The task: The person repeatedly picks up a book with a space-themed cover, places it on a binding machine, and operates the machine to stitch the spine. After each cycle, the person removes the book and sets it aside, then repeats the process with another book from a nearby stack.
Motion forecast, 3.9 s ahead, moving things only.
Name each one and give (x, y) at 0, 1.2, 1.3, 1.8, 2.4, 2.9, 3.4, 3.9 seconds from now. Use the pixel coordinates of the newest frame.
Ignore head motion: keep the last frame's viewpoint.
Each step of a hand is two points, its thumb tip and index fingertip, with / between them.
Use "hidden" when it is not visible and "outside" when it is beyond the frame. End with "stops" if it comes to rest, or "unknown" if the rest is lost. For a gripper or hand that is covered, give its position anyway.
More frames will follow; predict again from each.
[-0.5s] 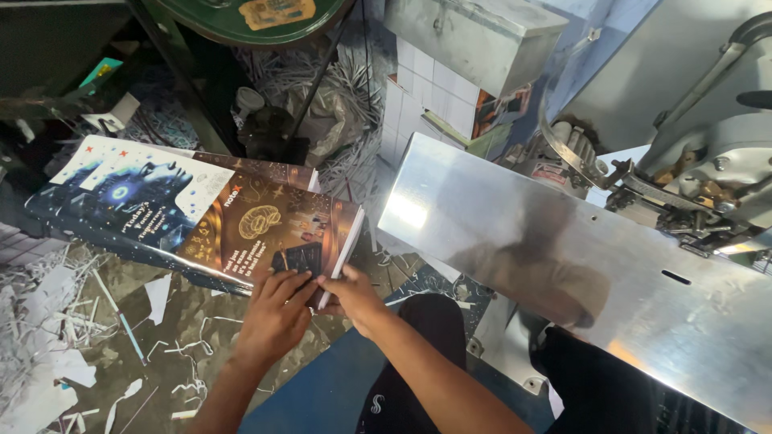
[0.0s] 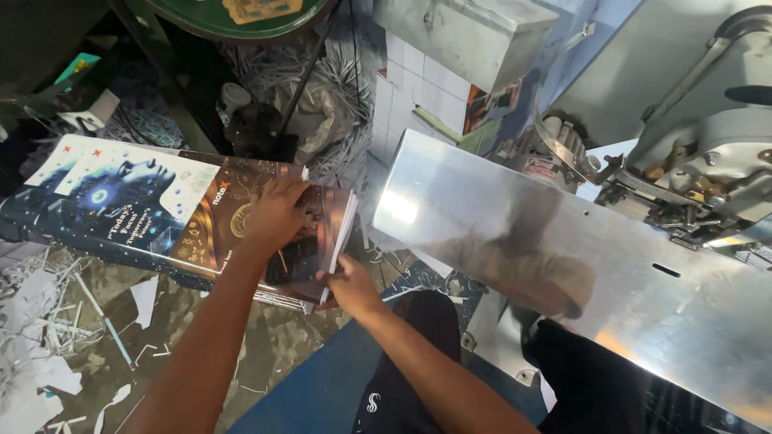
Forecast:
long glossy booklet with blue and brown space-themed cover: (189, 223) (191, 237) (197, 243) (270, 268) (295, 265) (296, 271) (291, 266) (295, 226)
left hand: (299, 212)/(307, 184) (288, 207)/(299, 193) (298, 212)/(309, 196) (336, 199)/(328, 210) (230, 169)/(212, 168) (186, 209)/(171, 213) (102, 223)/(110, 218) (117, 161)/(114, 141)
right hand: (319, 273)/(319, 261) (307, 293)/(305, 298) (318, 301)/(315, 303) (400, 335)/(396, 341) (431, 335)/(426, 338) (434, 336)/(429, 336) (454, 325)/(450, 333) (508, 266)/(467, 275)

